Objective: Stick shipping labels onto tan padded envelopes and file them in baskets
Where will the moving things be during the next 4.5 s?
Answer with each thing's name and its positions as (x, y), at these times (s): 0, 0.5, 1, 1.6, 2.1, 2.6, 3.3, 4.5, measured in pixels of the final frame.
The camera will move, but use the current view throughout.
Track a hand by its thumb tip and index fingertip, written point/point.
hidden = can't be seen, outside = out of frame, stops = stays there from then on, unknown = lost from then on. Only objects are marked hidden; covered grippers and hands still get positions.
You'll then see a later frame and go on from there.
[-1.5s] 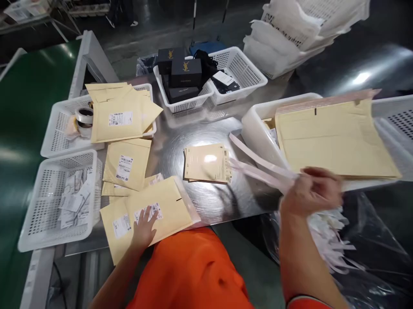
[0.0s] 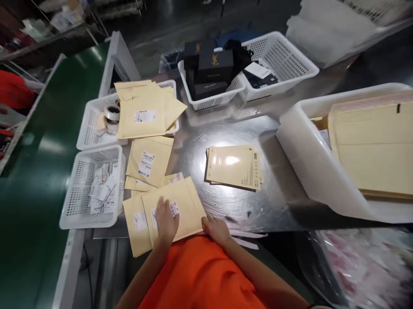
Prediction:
tan padded envelope with label: (173, 210) (165, 211) (149, 196) stops
tan padded envelope with label: (137, 225) (137, 225) (153, 217) (152, 225) (162, 225) (167, 222) (174, 218) (173, 215)
flat tan printed packet: (231, 165) (231, 165) (230, 164) (229, 197) (202, 214) hidden hidden hidden
pink backing strip: hidden hidden hidden hidden hidden hidden (260, 191) (220, 203)
left hand: (175, 216)/(167, 201) (145, 214)/(146, 206) (169, 209)/(171, 207) (174, 217)/(180, 214) (190, 226)/(193, 228) (189, 220)/(196, 215) (183, 229)/(183, 210) (180, 222)/(180, 200)
right hand: (206, 225)/(206, 225) (217, 207)/(218, 212) (249, 173)/(259, 175) (247, 211)/(245, 205) (201, 217)/(199, 211) unknown

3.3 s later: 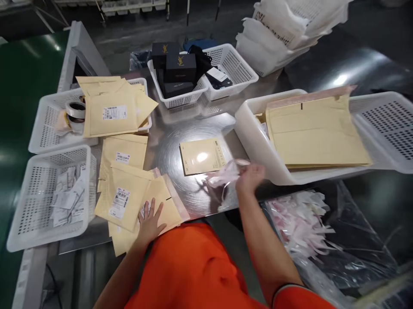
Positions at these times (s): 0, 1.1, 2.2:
tan padded envelope with label: (154, 213) (152, 208) (159, 206)
pink backing strip: (225, 175) (195, 191) (350, 239)
left hand: (163, 221)/(162, 204) (160, 216)/(158, 195) (155, 211)/(152, 196)
right hand: (243, 166)/(232, 165) (166, 199)/(166, 199) (377, 224)/(370, 225)

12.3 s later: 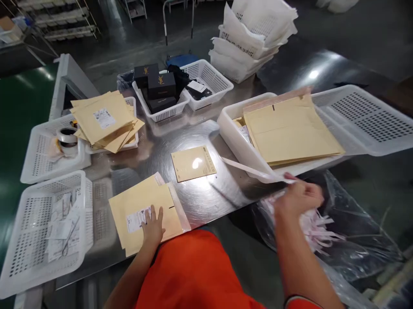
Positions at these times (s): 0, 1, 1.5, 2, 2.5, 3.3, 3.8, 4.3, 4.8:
tan padded envelope with label: (150, 219) (149, 217) (149, 216) (148, 220) (101, 121) (104, 116) stops
tan padded envelope with label: (124, 203) (124, 203) (124, 203) (124, 203) (124, 203) (142, 205) (144, 209) (158, 205) (155, 206)
flat tan printed packet: (193, 163) (193, 163) (193, 163) (193, 163) (195, 162) (192, 166) (188, 184) hidden hidden
pink backing strip: (255, 171) (209, 200) (192, 211) (192, 211) hidden hidden hidden hidden hidden
left hand: (159, 229)/(160, 208) (163, 227)/(162, 203) (162, 224)/(162, 203) (128, 223)/(134, 218) (99, 136)/(103, 134) (159, 206)/(165, 206) (163, 207)/(169, 206) (180, 204)/(183, 205) (156, 225)/(165, 205)
right hand: (287, 178)/(270, 173) (165, 201)/(165, 201) (178, 235)/(177, 237) (177, 225)/(178, 230) (198, 172)/(198, 175) (204, 170)/(212, 168) (205, 191)/(202, 184) unknown

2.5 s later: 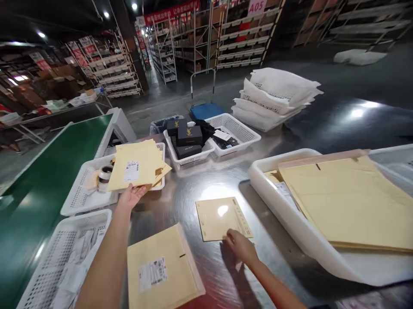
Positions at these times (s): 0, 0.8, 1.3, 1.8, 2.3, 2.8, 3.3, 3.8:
tan padded envelope with label: (161, 270) (158, 267) (160, 276) (179, 276) (173, 272) stops
flat tan printed packet: (223, 219) (218, 221) (215, 251) hidden hidden hidden hidden hidden
pink backing strip: hidden hidden hidden hidden (203, 253) (268, 229) (244, 276) hidden
left hand: (131, 182)/(134, 181) (178, 274)/(185, 274) (184, 278)/(190, 277) (206, 281)/(209, 283) (172, 304)/(185, 274) (179, 293)/(186, 272) (183, 286)/(195, 263) (184, 290)/(183, 255)
right hand: (227, 234)/(227, 237) (234, 231)/(244, 229) (240, 270)/(234, 255) unknown

